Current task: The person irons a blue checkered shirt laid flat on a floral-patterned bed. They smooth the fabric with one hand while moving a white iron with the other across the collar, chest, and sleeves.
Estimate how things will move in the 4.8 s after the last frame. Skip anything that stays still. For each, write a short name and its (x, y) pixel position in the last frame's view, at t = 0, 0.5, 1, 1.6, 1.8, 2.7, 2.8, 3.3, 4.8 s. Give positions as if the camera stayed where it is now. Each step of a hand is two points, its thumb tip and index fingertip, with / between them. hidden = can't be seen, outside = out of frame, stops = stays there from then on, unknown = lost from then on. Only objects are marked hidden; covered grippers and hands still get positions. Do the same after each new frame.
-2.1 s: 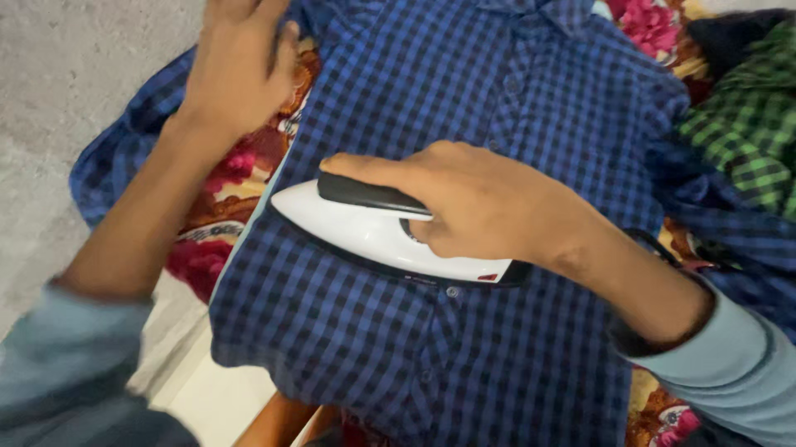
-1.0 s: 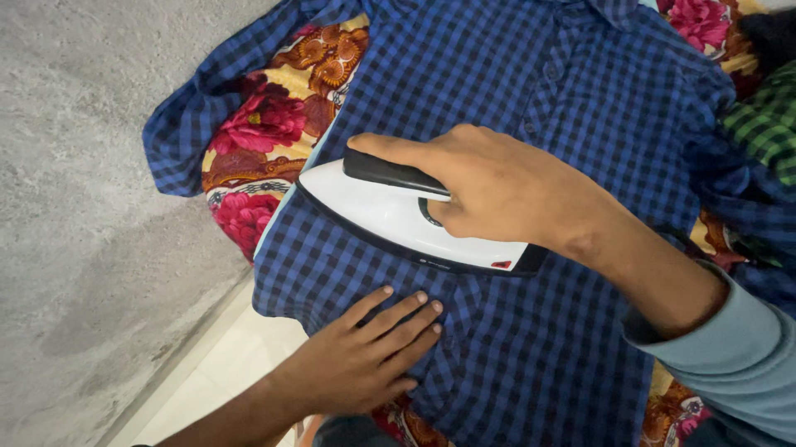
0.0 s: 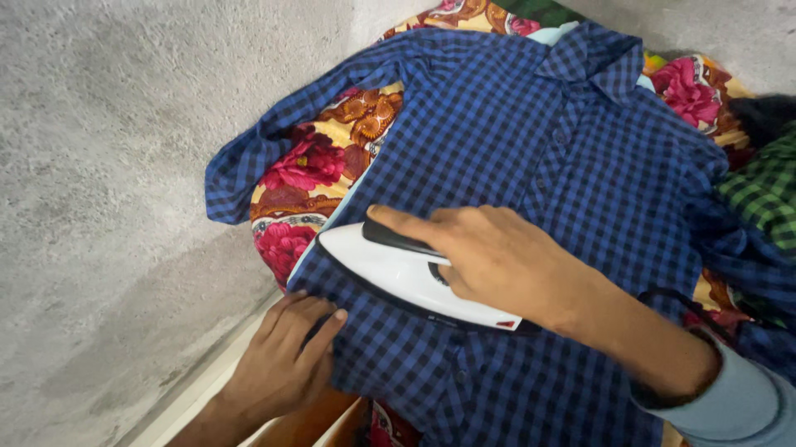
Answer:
white iron with black handle: (425, 276) (468, 167) (535, 67) (522, 85) (497, 111) (487, 125) (486, 118) (475, 97) (422, 180)
left hand: (327, 348)/(343, 309) (436, 280)/(446, 215) (432, 299)/(439, 222) (430, 278)/(438, 207) (423, 263)/(428, 203) (389, 322)/(406, 275) (381, 323)/(401, 280) (359, 333)/(380, 292) (365, 325)/(388, 286)
right hand: (447, 263)/(372, 207) (484, 153)/(450, 76) (549, 46)/outside (529, 63)/outside (500, 95)/(477, 16) (491, 100)/(472, 31) (483, 90)/(473, 23) (458, 74)/(453, 6) (422, 168)/(375, 96)

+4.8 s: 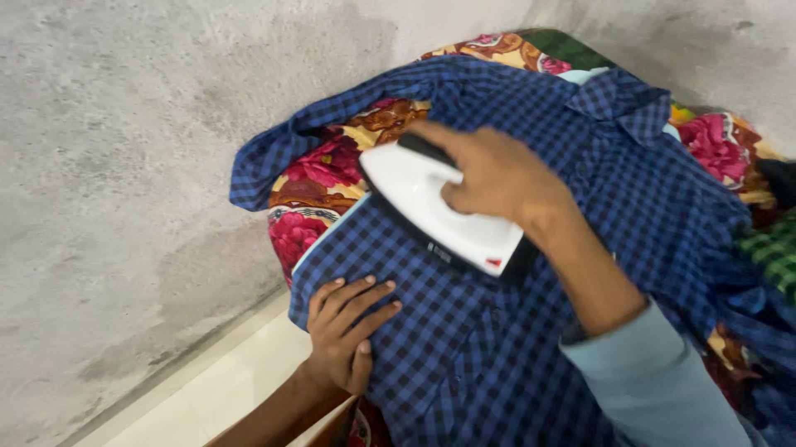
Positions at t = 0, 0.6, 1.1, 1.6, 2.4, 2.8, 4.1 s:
white iron with black handle: (443, 206) (394, 188) (424, 262) (368, 228) (482, 197) (549, 143) (564, 135)
left hand: (368, 335)/(395, 302) (373, 355)/(385, 314) (386, 334)/(343, 288) (384, 336)/(347, 286) (414, 280)/(432, 257) (459, 271)/(457, 213) (460, 274)/(460, 216)
right hand: (444, 195)/(410, 125) (401, 152)/(371, 97) (431, 243)/(387, 183) (381, 192)/(345, 146) (495, 168)/(485, 114) (563, 115)/(573, 63) (573, 110)/(579, 48)

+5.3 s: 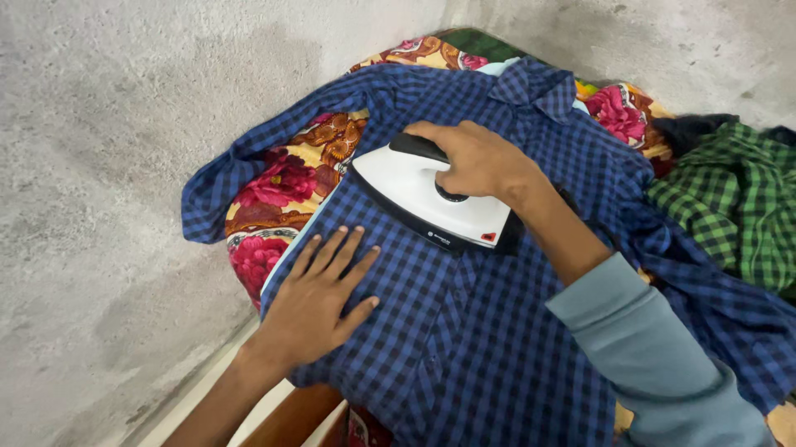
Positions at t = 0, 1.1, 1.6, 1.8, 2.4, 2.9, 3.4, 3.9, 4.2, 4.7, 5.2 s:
white iron with black handle: (434, 195) (406, 297) (418, 271) (432, 234) (482, 136) (484, 122) (444, 155) (410, 199) (405, 240) (410, 240) (471, 141)
left hand: (375, 300)/(374, 247) (342, 397)/(345, 339) (376, 379)/(388, 325) (367, 377)/(377, 329) (404, 308)/(406, 257) (403, 311)/(407, 251) (394, 301)/(400, 249) (370, 327)/(378, 273) (372, 358)/(378, 299) (379, 353)/(384, 303) (384, 324)/(381, 314)
right hand: (442, 178)/(410, 129) (415, 280)/(365, 230) (429, 251)/(385, 203) (444, 214)/(407, 168) (495, 113)/(476, 64) (486, 99)/(470, 48) (449, 135)/(424, 89) (416, 182)/(384, 137) (413, 225)/(370, 181) (422, 219)/(384, 174) (477, 115)/(476, 68)

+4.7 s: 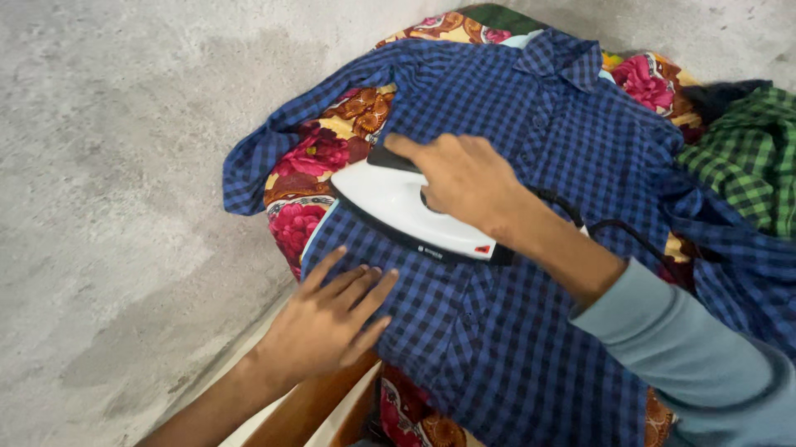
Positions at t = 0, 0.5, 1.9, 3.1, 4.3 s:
white iron with black handle: (417, 207) (480, 103) (430, 178) (431, 190) (519, 46)
left hand: (387, 322)/(391, 271) (391, 293)/(388, 283) (384, 267)/(387, 222) (434, 382)/(449, 318) (389, 357)/(400, 337)
right hand: (429, 185)/(388, 138) (487, 73)/(486, 21) (425, 156)/(403, 105) (439, 180)/(391, 137) (523, 22)/outside

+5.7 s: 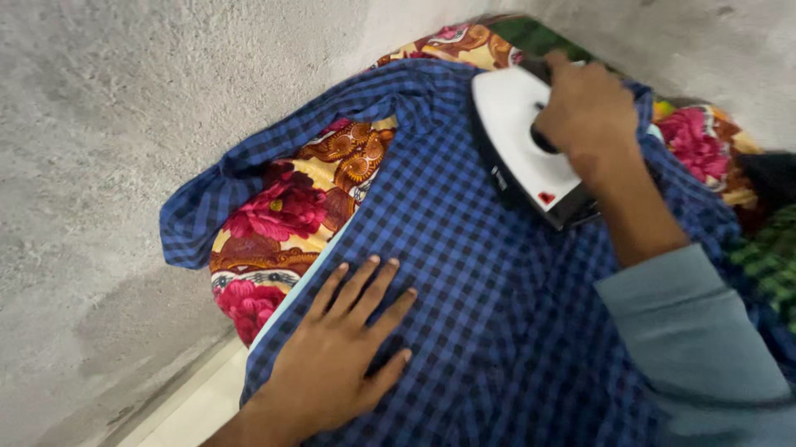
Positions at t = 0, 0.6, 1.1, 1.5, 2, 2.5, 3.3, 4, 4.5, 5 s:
white iron with black handle: (532, 144) (527, 133) (470, 206) (462, 213) (528, 124) (517, 134) (423, 196) (434, 236) (380, 218) (419, 238)
left hand: (405, 355)/(407, 292) (405, 343)/(410, 282) (397, 318)/(386, 260) (382, 325)/(380, 270) (366, 366)/(371, 301) (364, 346)/(367, 288) (374, 336)/(376, 283) (376, 350)/(363, 283) (378, 376)/(359, 302) (364, 303)/(342, 294)
right hand: (549, 111)/(548, 63) (524, 101)/(531, 61) (466, 182)/(457, 133) (474, 188)/(464, 134) (545, 86)/(553, 51) (526, 102)/(525, 65) (430, 168)/(414, 116) (434, 211)/(409, 165) (386, 195)/(358, 144) (435, 202)/(413, 159)

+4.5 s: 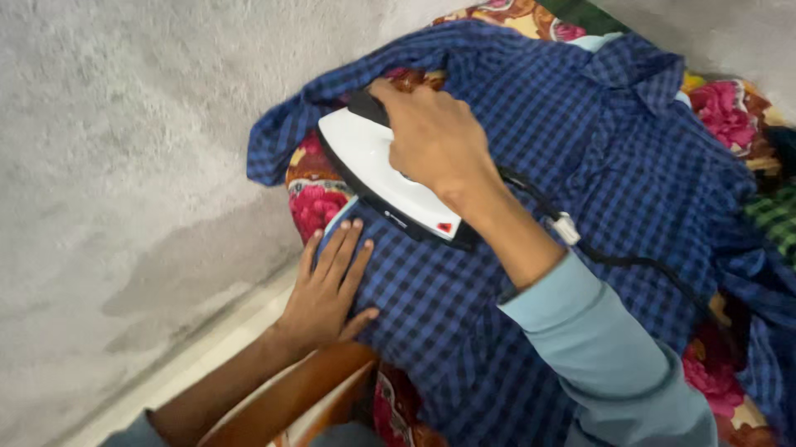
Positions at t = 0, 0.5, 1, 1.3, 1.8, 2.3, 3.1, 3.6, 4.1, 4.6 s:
white iron with black handle: (391, 171) (428, 195) (540, 110) (554, 88) (502, 133) (458, 176) (559, 88) (545, 95) (499, 160) (459, 201)
left hand: (379, 318)/(367, 249) (371, 249)/(352, 241) (419, 284)/(425, 221) (416, 284)/(424, 222) (404, 249)/(406, 207) (392, 267)/(394, 215) (412, 217)/(410, 184) (408, 214)/(408, 179) (399, 217)/(402, 194) (384, 260)/(393, 241)
right hand: (398, 149)/(375, 99) (444, 161)/(427, 118) (559, 74)/(570, 32) (571, 53)/(583, 11) (508, 106)/(506, 61) (471, 152)/(455, 108) (585, 46)/(599, 14) (558, 63)/(550, 4) (509, 132)/(483, 71) (466, 183)/(432, 117)

